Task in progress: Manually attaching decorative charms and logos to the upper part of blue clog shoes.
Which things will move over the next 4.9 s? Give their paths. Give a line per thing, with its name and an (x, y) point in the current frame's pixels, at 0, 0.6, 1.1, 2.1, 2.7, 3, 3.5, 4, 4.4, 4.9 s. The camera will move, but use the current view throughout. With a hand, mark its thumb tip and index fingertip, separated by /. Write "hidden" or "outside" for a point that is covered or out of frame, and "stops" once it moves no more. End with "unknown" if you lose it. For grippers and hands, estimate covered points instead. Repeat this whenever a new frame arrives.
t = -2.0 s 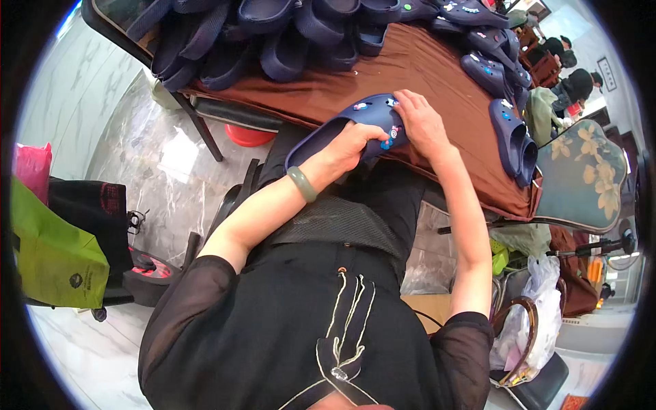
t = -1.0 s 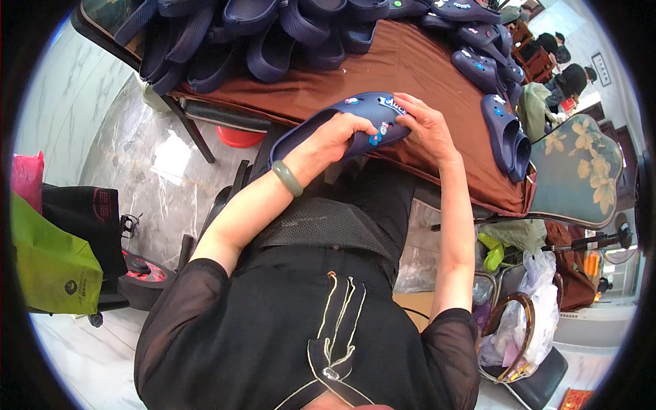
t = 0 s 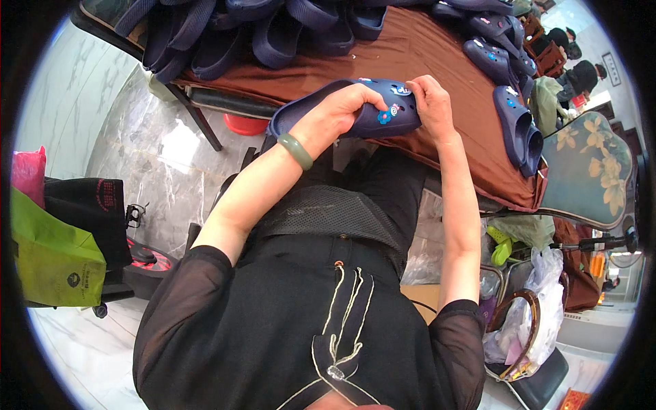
navy clog with Alice logo: (348, 109) (351, 110) (359, 99) (356, 89) (356, 88) (351, 95) (352, 92) (354, 90) (361, 96) (359, 94)
Alice logo charm: (402, 90) (412, 86) (417, 91) (426, 102) stops
blue flower charm: (384, 118) (383, 124) (389, 101) (392, 100) (438, 104) (457, 107) stops
round pink and blue charm: (394, 110) (392, 116) (397, 93) (392, 81) (392, 81) (393, 85) (388, 71) (385, 79) (395, 89) (444, 107)
small pink and white figure charm: (365, 80) (366, 82) (361, 69) (351, 68) (350, 67) (352, 68) (347, 65) (346, 66) (353, 69) (357, 72)
left hand: (386, 105)/(392, 93) (385, 114)/(390, 102) (382, 77)/(384, 80) (369, 69)/(375, 74) (369, 68)/(373, 70) (369, 75)/(374, 72) (366, 70)/(370, 70) (365, 74)/(367, 70) (369, 76)/(371, 77) (380, 89)/(384, 82)
right hand: (410, 83)/(411, 86) (422, 85)/(419, 88) (424, 88)/(428, 88) (399, 89)/(387, 104) (434, 96)/(444, 90) (389, 95)/(387, 79) (385, 76)/(387, 73) (382, 84)/(385, 84) (393, 89)/(396, 92) (448, 103)/(450, 98)

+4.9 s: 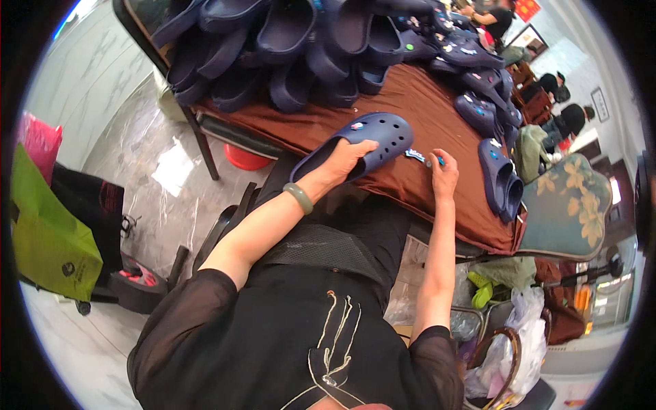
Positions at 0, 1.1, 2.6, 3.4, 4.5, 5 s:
Alice logo charm: (415, 156) (415, 156) (408, 126) (389, 122) (397, 125) (395, 124)
blue flower charm: (442, 161) (442, 161) (442, 161) (442, 161) (442, 153) (363, 126)
small pink and white figure charm: (357, 126) (353, 115) hidden hidden (430, 166) (430, 166)
right hand: (435, 156)/(436, 152) (348, 107)/(349, 110) (408, 128)/(412, 123) (402, 138)/(399, 127) (440, 153)/(440, 152) (373, 129)/(372, 122)

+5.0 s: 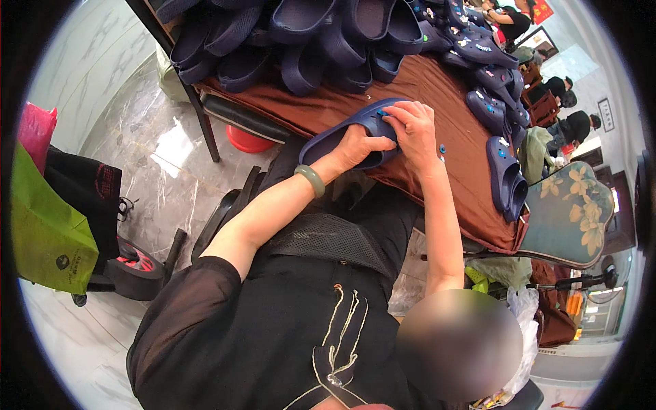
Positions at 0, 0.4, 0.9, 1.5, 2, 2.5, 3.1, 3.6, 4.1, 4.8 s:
navy clog with Alice logo: (359, 133) (354, 137) (373, 132) (380, 132) (382, 132) (379, 130) (379, 131) (379, 131) (381, 130) (372, 131)
round pink and blue charm: (443, 150) (443, 150) (443, 150) (443, 150) (443, 150) (443, 150) (443, 150) (443, 150) (438, 147) (407, 127)
small pink and white figure charm: (441, 160) (441, 160) (441, 160) (444, 161) (409, 133) (403, 131) (401, 134) stops
left hand: (391, 144)/(390, 127) (390, 145)/(391, 125) (389, 126)/(392, 121) (388, 113)/(390, 116) (386, 112)/(388, 117) (387, 113)/(388, 117) (392, 124)/(397, 127) (391, 133)/(395, 131) stops
right hand: (390, 118)/(389, 111) (397, 120)/(385, 112) (445, 122)/(444, 116) (438, 160)/(443, 155) (405, 132)/(408, 125) (396, 140)/(401, 129) (398, 152)/(394, 135) (398, 152)/(395, 136) (438, 145)/(440, 144) (409, 128)/(414, 123)

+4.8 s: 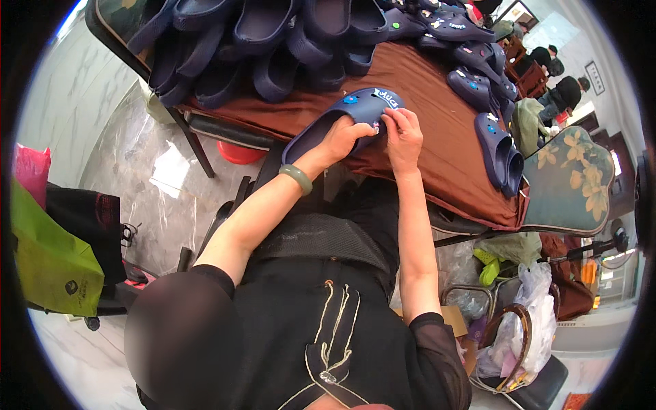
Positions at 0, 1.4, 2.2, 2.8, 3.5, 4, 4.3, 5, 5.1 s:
navy clog with Alice logo: (345, 125) (354, 125) (487, 166) (530, 179) (528, 184) stops
Alice logo charm: (386, 98) (388, 101) (515, 138) hidden hidden hidden hidden hidden hidden
blue flower charm: (351, 99) (359, 104) (501, 144) (539, 169) (539, 174) hidden hidden hidden hidden
round pink and blue charm: (384, 116) (387, 118) (516, 153) hidden hidden hidden hidden hidden hidden
small pink and white figure charm: (375, 126) (374, 130) (509, 166) hidden hidden hidden hidden hidden hidden
navy clog with rocket charm: hidden outside outside outside (333, 8) (333, 57) (356, 156) (349, 168) (348, 166)
white rocket charm: hidden hidden hidden hidden hidden hidden (386, 128) (372, 143) (373, 141)
white heart charm: hidden hidden hidden hidden hidden hidden (389, 146) (377, 164) (376, 163)
blue flower charm: hidden hidden hidden outside (340, 32) (350, 93) (355, 131) (338, 164) (338, 159)
small pink and white charm: hidden hidden hidden hidden hidden hidden (379, 160) (372, 183) (372, 182)
left hand: (370, 129)/(378, 119) (370, 132)/(376, 125) (417, 197)/(419, 190) (382, 194)/(380, 190) (339, 10)/outside outside (329, 143)/(341, 126) (346, 206)/(326, 208) (346, 207)/(337, 186)
right hand: (387, 117)/(392, 111) (394, 126)/(394, 118) (461, 188)/(474, 177) (516, 202)/(522, 201) (487, 155)/(487, 151) (449, 127)/(444, 122) (416, 121)/(396, 111) (366, 154)/(370, 124) (367, 154)/(375, 125)

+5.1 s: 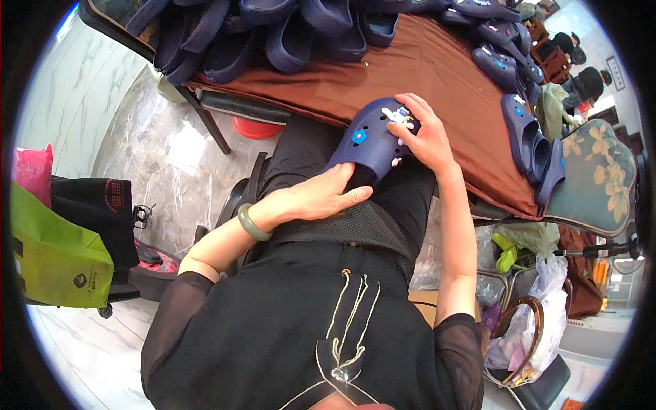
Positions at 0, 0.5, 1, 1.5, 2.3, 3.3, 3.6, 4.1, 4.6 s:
navy clog with rocket charm: (371, 143) (352, 143) (355, 142) (363, 139) (367, 138) (361, 139) (363, 139) (367, 125) (370, 122)
white rocket charm: (398, 117) (400, 116) (406, 103) (433, 108) hidden (442, 112) stops
white heart charm: (401, 141) (399, 146) (399, 146) (400, 144) (400, 145) (397, 144) (401, 145) (403, 129) (405, 129)
blue flower charm: (360, 136) (363, 121) (363, 122) (362, 120) (365, 121) (359, 122) (363, 122) (361, 118) (357, 110)
small pink and white charm: (396, 162) (384, 159) (386, 160) (385, 160) (383, 160) (381, 159) (383, 161) (386, 150) (389, 139)
left hand: (368, 188)/(358, 165) (374, 145)/(387, 131) (375, 146)/(385, 134) (373, 144)/(381, 137) (374, 142)/(387, 129) (372, 143)/(384, 137) (369, 146)/(378, 140) (377, 131)/(387, 129) (374, 125)/(385, 120)
right hand: (391, 131)/(399, 100) (393, 129)/(401, 106) (403, 106)/(406, 101) (428, 105)/(435, 99) (436, 160)/(463, 90) (515, 212)/(558, 117) (387, 150)/(411, 113) (388, 124)/(413, 143) (403, 127)/(403, 136)

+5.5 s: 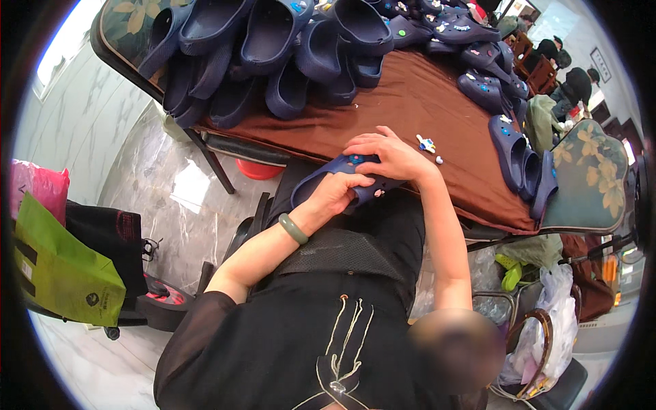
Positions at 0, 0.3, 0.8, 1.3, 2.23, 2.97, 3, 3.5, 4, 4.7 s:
navy clog with rocket charm: (351, 179) (354, 175) (349, 175) (351, 173) (354, 177) (360, 140) (360, 141) (361, 140) (359, 147) (361, 147)
blue flower charm: (356, 159) hidden hidden hidden hidden (455, 155) stops
small pink and white charm: (379, 193) (375, 190) (369, 190) (369, 193) (368, 198) hidden hidden hidden hidden (386, 162)
left hand: (370, 179)/(374, 162) (366, 175)/(370, 157) (361, 174)/(366, 159) (359, 180)/(364, 166) (355, 171)/(368, 166) (366, 137)/(369, 133) (367, 137)/(369, 134) (365, 139)/(368, 134) (359, 148)/(364, 144) (354, 146)/(363, 144)
right hand: (361, 167)/(354, 153) (352, 152)/(350, 151) (351, 145)/(352, 145) (350, 146)/(354, 148) (446, 135)/(447, 134) (385, 138)/(382, 155) (386, 138)/(382, 154) (392, 146)/(380, 149) (383, 150)/(379, 167) (380, 158)/(380, 170)

